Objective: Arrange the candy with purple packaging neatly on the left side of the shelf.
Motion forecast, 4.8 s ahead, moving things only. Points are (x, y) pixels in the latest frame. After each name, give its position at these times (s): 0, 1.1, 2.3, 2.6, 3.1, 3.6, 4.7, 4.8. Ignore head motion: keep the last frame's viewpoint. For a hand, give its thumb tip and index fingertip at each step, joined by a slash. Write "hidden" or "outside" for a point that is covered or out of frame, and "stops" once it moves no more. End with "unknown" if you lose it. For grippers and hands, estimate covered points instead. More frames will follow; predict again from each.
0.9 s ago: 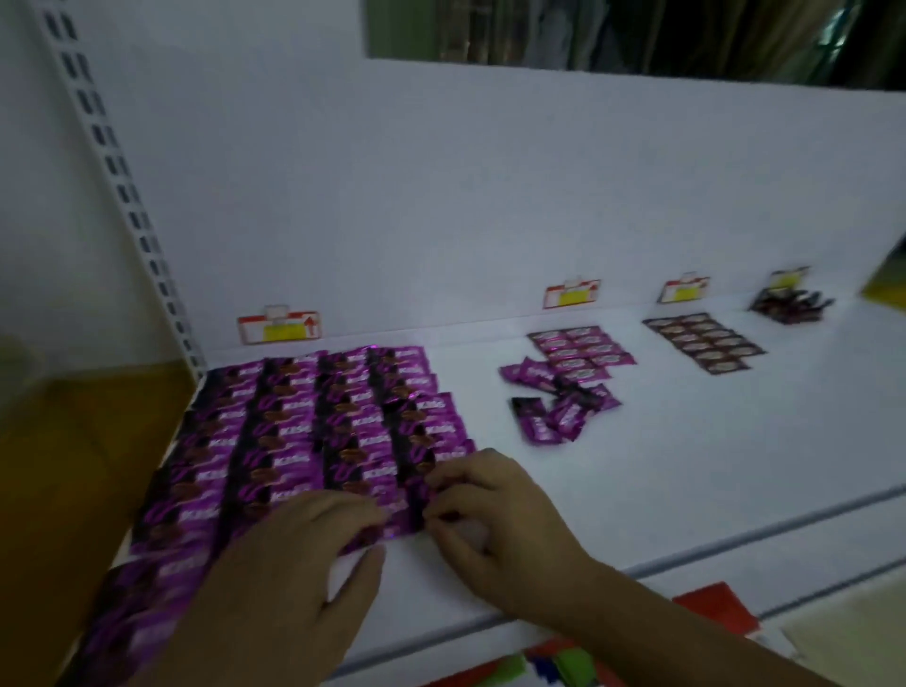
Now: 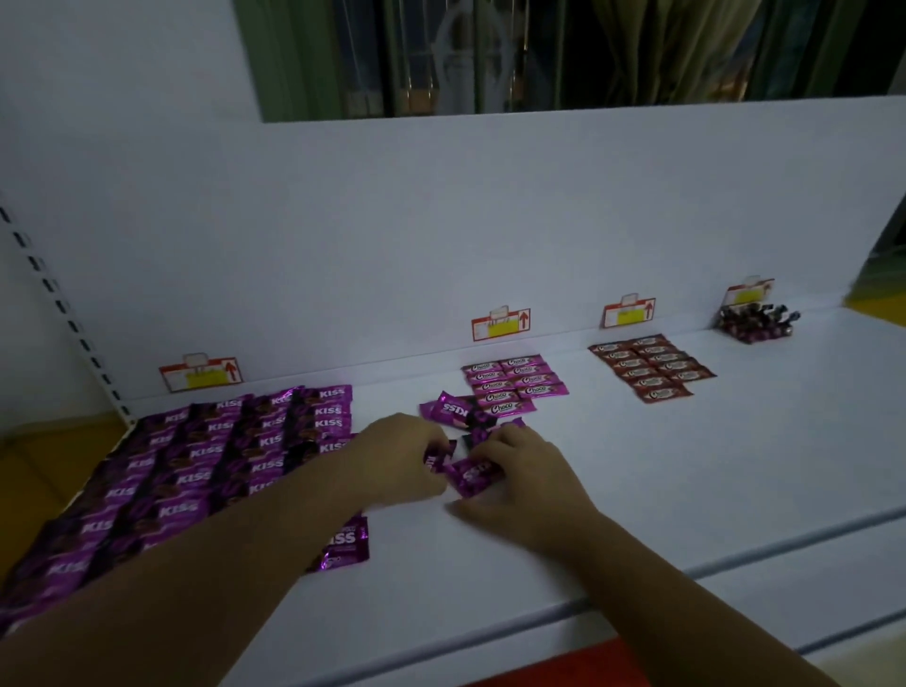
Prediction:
purple KISS candy packet: (439, 456) (249, 612) (221, 638) (205, 635) (212, 631) (200, 629) hidden hidden
purple KISS candy packet: (474, 475) (493, 508) (367, 578) (336, 572) (337, 592) (324, 568) stops
purple KISS candy packet: (494, 431) (494, 431) (494, 431) (494, 431) (494, 431) (494, 431) (471, 371) (455, 374)
left hand: (449, 477)/(450, 455) (226, 613)/(234, 566) (285, 676)/(270, 580) (263, 684)/(262, 583) outside/(274, 642) (324, 485)/(363, 447) (408, 364)/(413, 377) (403, 351)/(415, 366)
right hand: (447, 504)/(467, 465) (486, 468)/(481, 480) (375, 616)/(373, 584) (332, 604)/(341, 579) (329, 626)/(337, 600) (360, 550)/(364, 545) (475, 385)/(483, 380) (454, 378)/(468, 373)

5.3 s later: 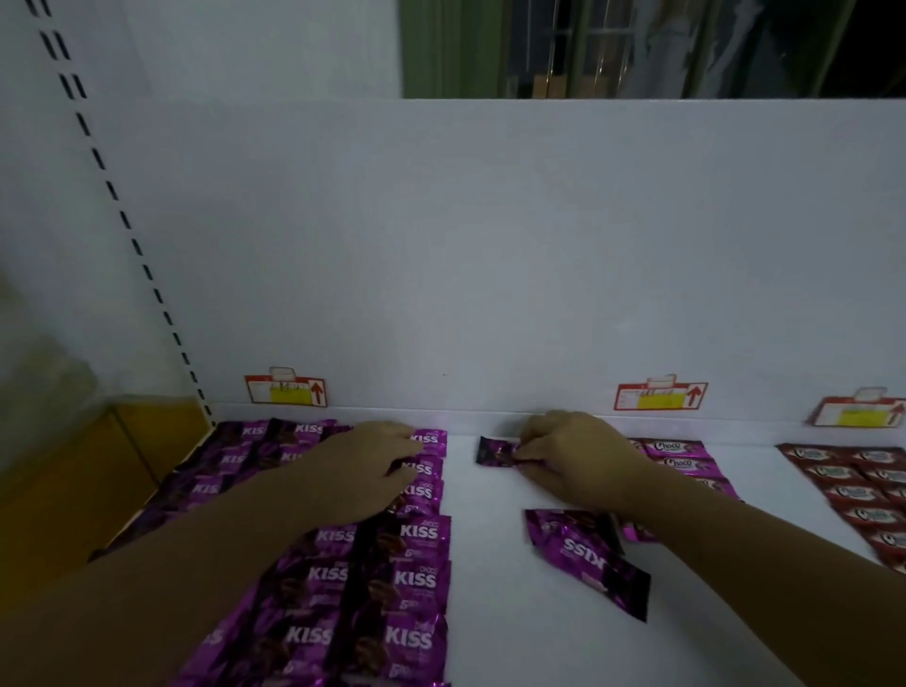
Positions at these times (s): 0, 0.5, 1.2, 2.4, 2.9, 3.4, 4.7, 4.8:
purple KISS candy packet: (504, 452) (475, 443) stops
purple KISS candy packet: (595, 561) (595, 561) (587, 560) (490, 467) (476, 465) stops
purple KISS candy packet: (569, 524) (569, 524) (569, 524) (569, 524) (569, 524) (570, 538) (479, 498) (479, 499)
left hand: (421, 459)/(431, 431) (426, 459)/(429, 450) (529, 501)/(548, 483) (400, 445)/(428, 436) (417, 452)/(430, 442) (452, 458)/(470, 446) (417, 525)/(445, 497) (414, 522)/(440, 494)
right hand: (519, 461)/(514, 456) (493, 450)/(488, 448) (576, 569)/(568, 530) (504, 478)/(493, 458) (488, 476)/(483, 458) (548, 551)/(531, 496) (502, 522)/(496, 506) (507, 524)/(494, 506)

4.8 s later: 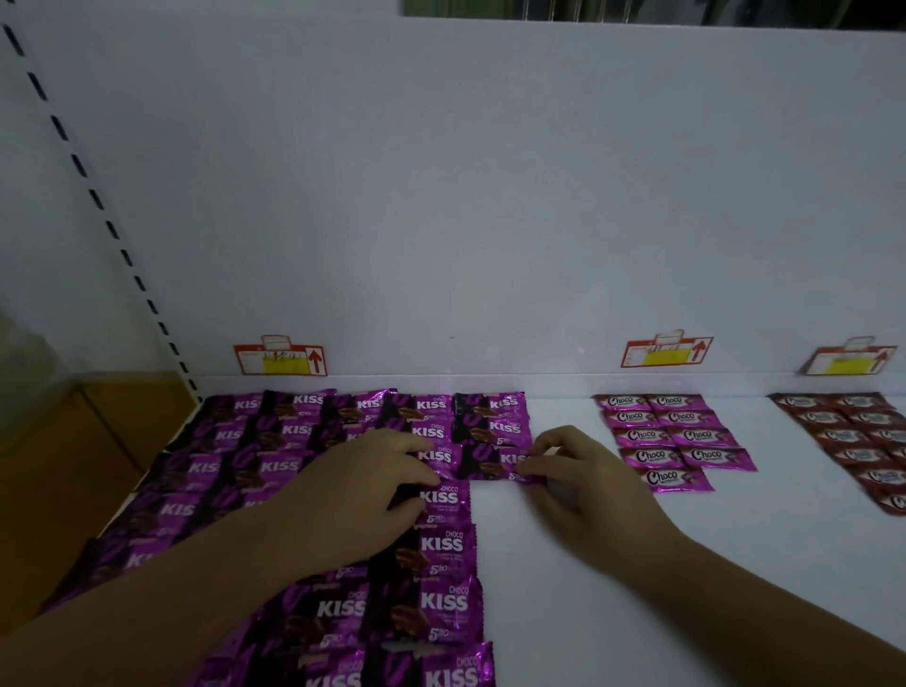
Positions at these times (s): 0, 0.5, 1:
left hand: (436, 488)/(459, 459) (421, 494)/(449, 465) (428, 511)/(456, 463)

